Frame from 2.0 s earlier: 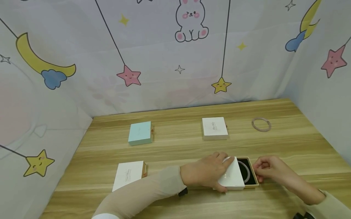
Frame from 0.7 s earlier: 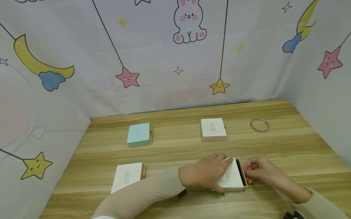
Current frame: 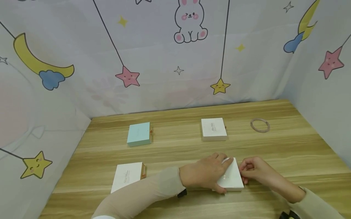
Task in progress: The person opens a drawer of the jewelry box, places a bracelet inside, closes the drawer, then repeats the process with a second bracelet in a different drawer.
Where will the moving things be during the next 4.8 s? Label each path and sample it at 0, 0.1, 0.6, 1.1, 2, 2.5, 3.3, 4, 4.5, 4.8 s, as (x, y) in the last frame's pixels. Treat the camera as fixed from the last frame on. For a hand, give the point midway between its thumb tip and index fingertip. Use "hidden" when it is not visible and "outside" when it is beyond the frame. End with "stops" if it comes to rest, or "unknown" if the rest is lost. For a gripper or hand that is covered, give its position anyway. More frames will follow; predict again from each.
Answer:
left hand: (226, 173) (226, 173) (226, 175) (230, 169) (217, 134) (216, 128) stops
right hand: (234, 172) (234, 172) (235, 172) (234, 167) (233, 138) (227, 127) (221, 125) stops

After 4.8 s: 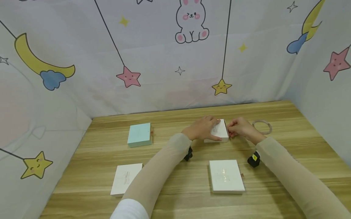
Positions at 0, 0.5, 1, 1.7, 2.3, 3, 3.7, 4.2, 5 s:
tan jewelry box drawer with black lining: (227, 130) (227, 129) (228, 130) (230, 130) (232, 130) (233, 130) stops
right hand: (223, 129) (224, 129) (226, 129) (230, 129) (233, 129) (237, 129) (239, 129) stops

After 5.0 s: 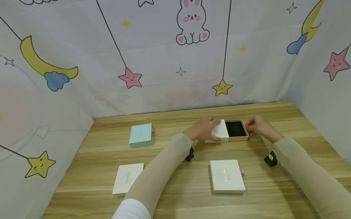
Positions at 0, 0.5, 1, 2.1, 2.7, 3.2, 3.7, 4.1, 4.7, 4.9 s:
pale purple bangle bracelet: (263, 127) (263, 127) (263, 127) (260, 126) (261, 126) (262, 126) (260, 123) (256, 122) (249, 123) (247, 123)
right hand: (241, 128) (245, 121) (253, 119) (253, 124) (253, 124) (255, 123) (252, 122) (247, 122) (240, 122) (238, 123)

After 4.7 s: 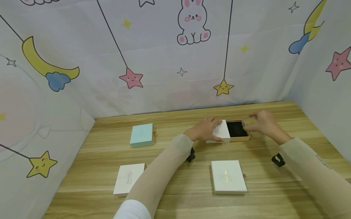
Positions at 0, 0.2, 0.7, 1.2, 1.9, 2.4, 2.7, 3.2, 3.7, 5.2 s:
pale purple bangle bracelet: (251, 123) (248, 123) (242, 125) (237, 127) (234, 128) stops
right hand: (241, 123) (239, 123) (233, 125) (228, 127) (226, 129) (226, 129) (229, 123) (240, 120) (242, 127) (242, 128)

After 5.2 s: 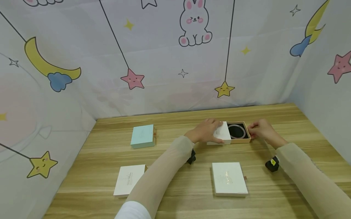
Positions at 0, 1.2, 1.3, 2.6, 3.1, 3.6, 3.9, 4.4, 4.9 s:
right hand: (243, 130) (242, 130) (242, 130) (239, 130) (238, 131) (237, 131) (235, 131) stops

